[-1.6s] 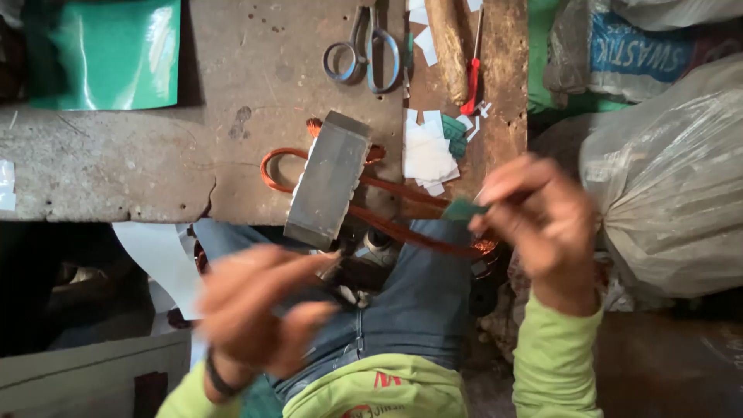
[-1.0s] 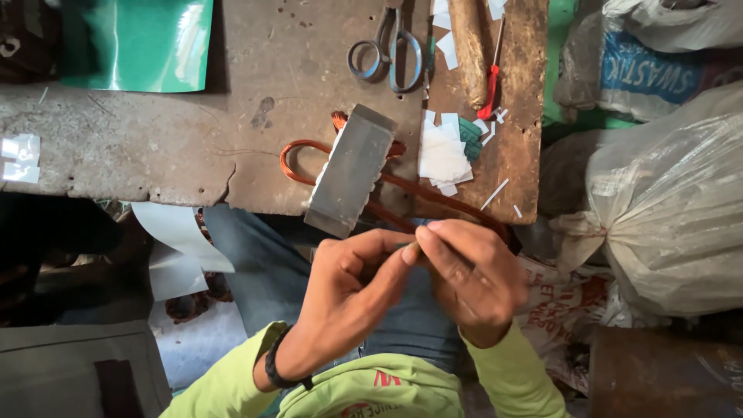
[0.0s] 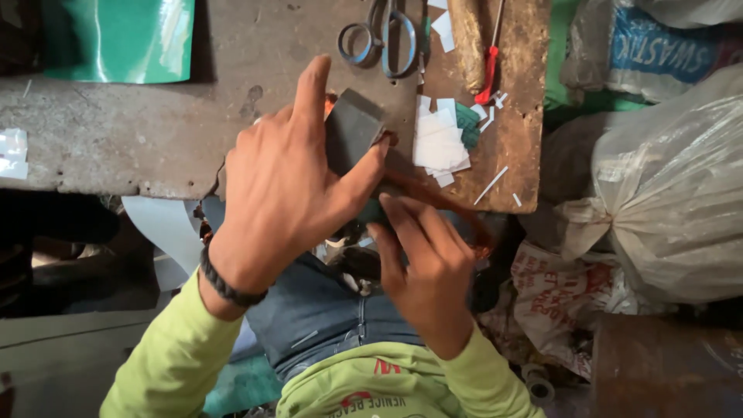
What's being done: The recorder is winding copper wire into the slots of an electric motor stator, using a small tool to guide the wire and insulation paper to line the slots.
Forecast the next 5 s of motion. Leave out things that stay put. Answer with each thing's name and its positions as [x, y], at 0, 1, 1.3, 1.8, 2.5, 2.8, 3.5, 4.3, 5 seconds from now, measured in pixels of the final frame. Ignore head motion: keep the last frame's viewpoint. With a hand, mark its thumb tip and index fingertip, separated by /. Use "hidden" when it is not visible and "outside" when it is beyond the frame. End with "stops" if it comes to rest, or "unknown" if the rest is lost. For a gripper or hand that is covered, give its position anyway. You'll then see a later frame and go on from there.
grey steel motor stator: [352, 139] [323, 157] [324, 158] [331, 158] [337, 159] [338, 157] [347, 139] [336, 162] [338, 163]
small green insulation piece: [371, 211] hidden hidden [382, 211] [383, 212] [386, 212] [383, 212] [373, 202] [362, 197]
left hand: [385, 144]/[324, 54] [354, 173]/[307, 82] [356, 174]/[307, 85] [360, 176]/[305, 80] [365, 177]/[311, 86] [366, 171]/[316, 87] [379, 144]/[324, 85] [307, 215]/[310, 155] [305, 214]/[310, 156]
right hand: [375, 226]/[386, 198] [365, 204]/[367, 186] [363, 202]/[365, 196] [363, 205]/[368, 186] [365, 205]/[368, 188] [368, 205]/[373, 189] [359, 202]/[366, 194] [356, 197]/[359, 186] [362, 207]/[371, 183]

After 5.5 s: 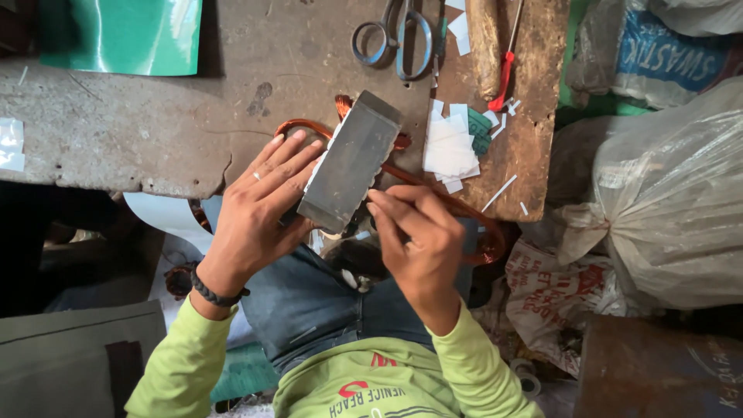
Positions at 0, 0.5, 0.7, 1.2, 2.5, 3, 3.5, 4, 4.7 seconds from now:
grey steel motor stator: [352, 161] [350, 166] [347, 169] [348, 163] [344, 163] [342, 159] [355, 166] [355, 166] [369, 165]
copper wire coil: [455, 203] [437, 215] [437, 215] [427, 232] [433, 234] [425, 235] [440, 266] [465, 259] [417, 192]
left hand: [312, 213]/[326, 155] [351, 244]/[324, 150] [356, 223]/[289, 153] [369, 230]/[284, 153] [381, 176]/[274, 147] [374, 178]/[287, 146] [414, 295]/[382, 288] [488, 315]/[468, 290] [404, 208]/[425, 201]
right hand: [376, 206]/[377, 190] [373, 240]/[374, 203] [452, 263]/[481, 232] [464, 270]/[460, 228] [509, 264]/[512, 283] [508, 262]/[506, 285] [502, 341]/[495, 321] [545, 340]/[562, 323] [413, 206]/[418, 136]

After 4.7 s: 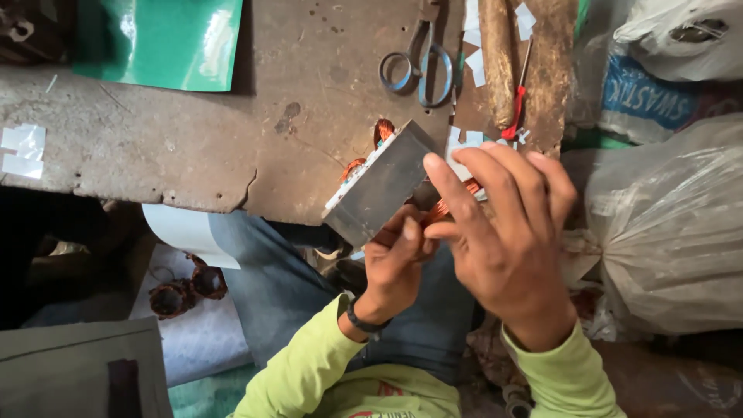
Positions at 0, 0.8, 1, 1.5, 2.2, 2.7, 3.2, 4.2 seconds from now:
copper wire coil: [439, 209] [439, 213] [449, 199] [442, 186] [459, 177] [442, 169] [442, 166] [443, 173]
left hand: [409, 226]/[428, 220] [372, 257]/[355, 197] [404, 256]/[370, 213] [377, 207]/[406, 199] [366, 209]/[388, 205] [338, 203]/[346, 205] [341, 196]/[346, 186] [339, 196]/[341, 190]
right hand: [423, 223]/[433, 158] [421, 210]/[485, 142] [440, 194]/[510, 121] [414, 194]/[481, 134] [431, 237]/[412, 203] [403, 229]/[403, 195] [394, 212]/[401, 193] [390, 214]/[397, 198]

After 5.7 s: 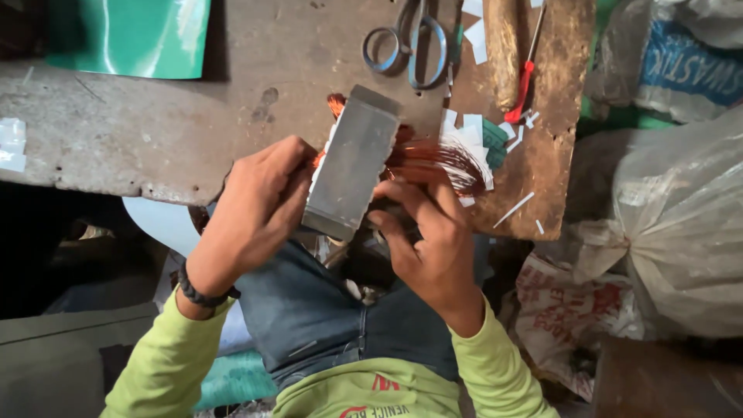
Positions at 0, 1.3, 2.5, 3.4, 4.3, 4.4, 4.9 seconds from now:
copper wire coil: [430, 163] [426, 173] [420, 178] [427, 175] [426, 161] [424, 167] [425, 177]
left hand: [312, 172]/[308, 168] [303, 184]/[313, 165] [288, 183]/[294, 170] [301, 190]/[305, 172] [280, 196]/[296, 181] [283, 195]/[297, 180] [279, 194]/[298, 174]
right hand: [376, 212]/[383, 189] [371, 204]/[381, 194] [372, 206]/[378, 194] [375, 213]/[378, 199] [409, 207]/[399, 201] [408, 213]/[383, 203] [384, 226]/[389, 209]

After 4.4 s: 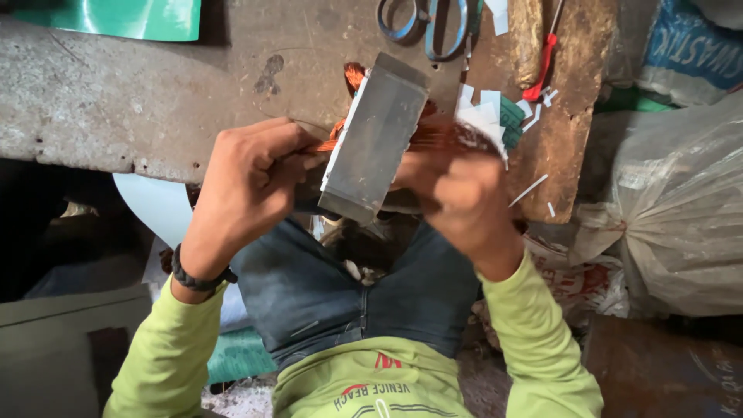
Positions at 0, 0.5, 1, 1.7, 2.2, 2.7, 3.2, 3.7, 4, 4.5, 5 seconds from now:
copper wire coil: [447, 137] [450, 147] [450, 154] [451, 156] [452, 157] [452, 158] [450, 157] [450, 157] [451, 157] [455, 150] [454, 145]
small white insulation paper piece: hidden hidden hidden hidden [488, 194] [491, 193] [494, 192] [491, 209] [491, 208] [402, 182] [401, 182]
right hand: [424, 187]/[401, 175] [405, 198]/[413, 179] [406, 194]/[429, 166] [476, 207]/[473, 203] [468, 222]/[493, 197] [461, 218]/[485, 180] [461, 226]/[497, 194] [498, 212]/[499, 206] [504, 208]/[503, 193] [416, 187]/[412, 166] [403, 186]/[404, 168]

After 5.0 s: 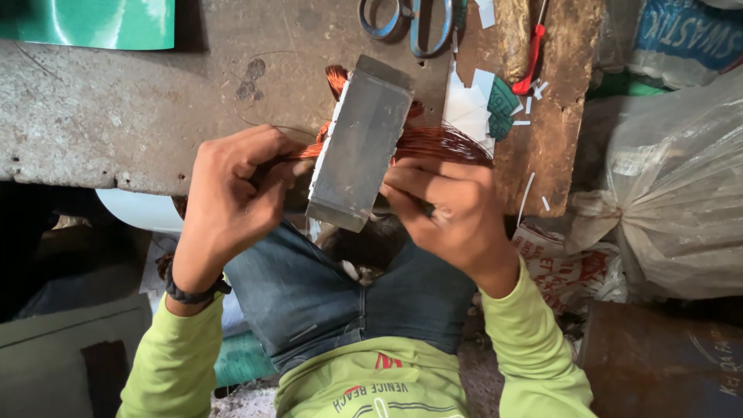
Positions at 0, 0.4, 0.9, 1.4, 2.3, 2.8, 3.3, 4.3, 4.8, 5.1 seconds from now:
grey steel motor stator: [361, 142] [360, 140] [363, 137] [363, 156] [362, 160] [352, 155] [353, 157] [349, 158] stops
copper wire coil: [439, 145] [441, 148] [444, 147] [446, 150] [417, 150] [400, 167] [401, 166] [398, 165] [396, 164] [389, 160]
left hand: [290, 169]/[306, 147] [296, 165]/[308, 145] [307, 166]/[304, 147] [317, 190]/[326, 173] [328, 165]/[333, 145] [315, 148]/[321, 132] [318, 149]/[332, 126] [313, 150]/[331, 130] [309, 138]/[327, 130] [308, 143]/[323, 136]
right hand: [389, 190]/[389, 172] [379, 189]/[389, 173] [381, 193]/[389, 171] [357, 239]/[383, 214] [414, 155]/[435, 129] [418, 159]/[425, 151] [427, 159]/[431, 156] [416, 154]/[417, 141] [414, 150]/[416, 147] [398, 168]/[399, 145]

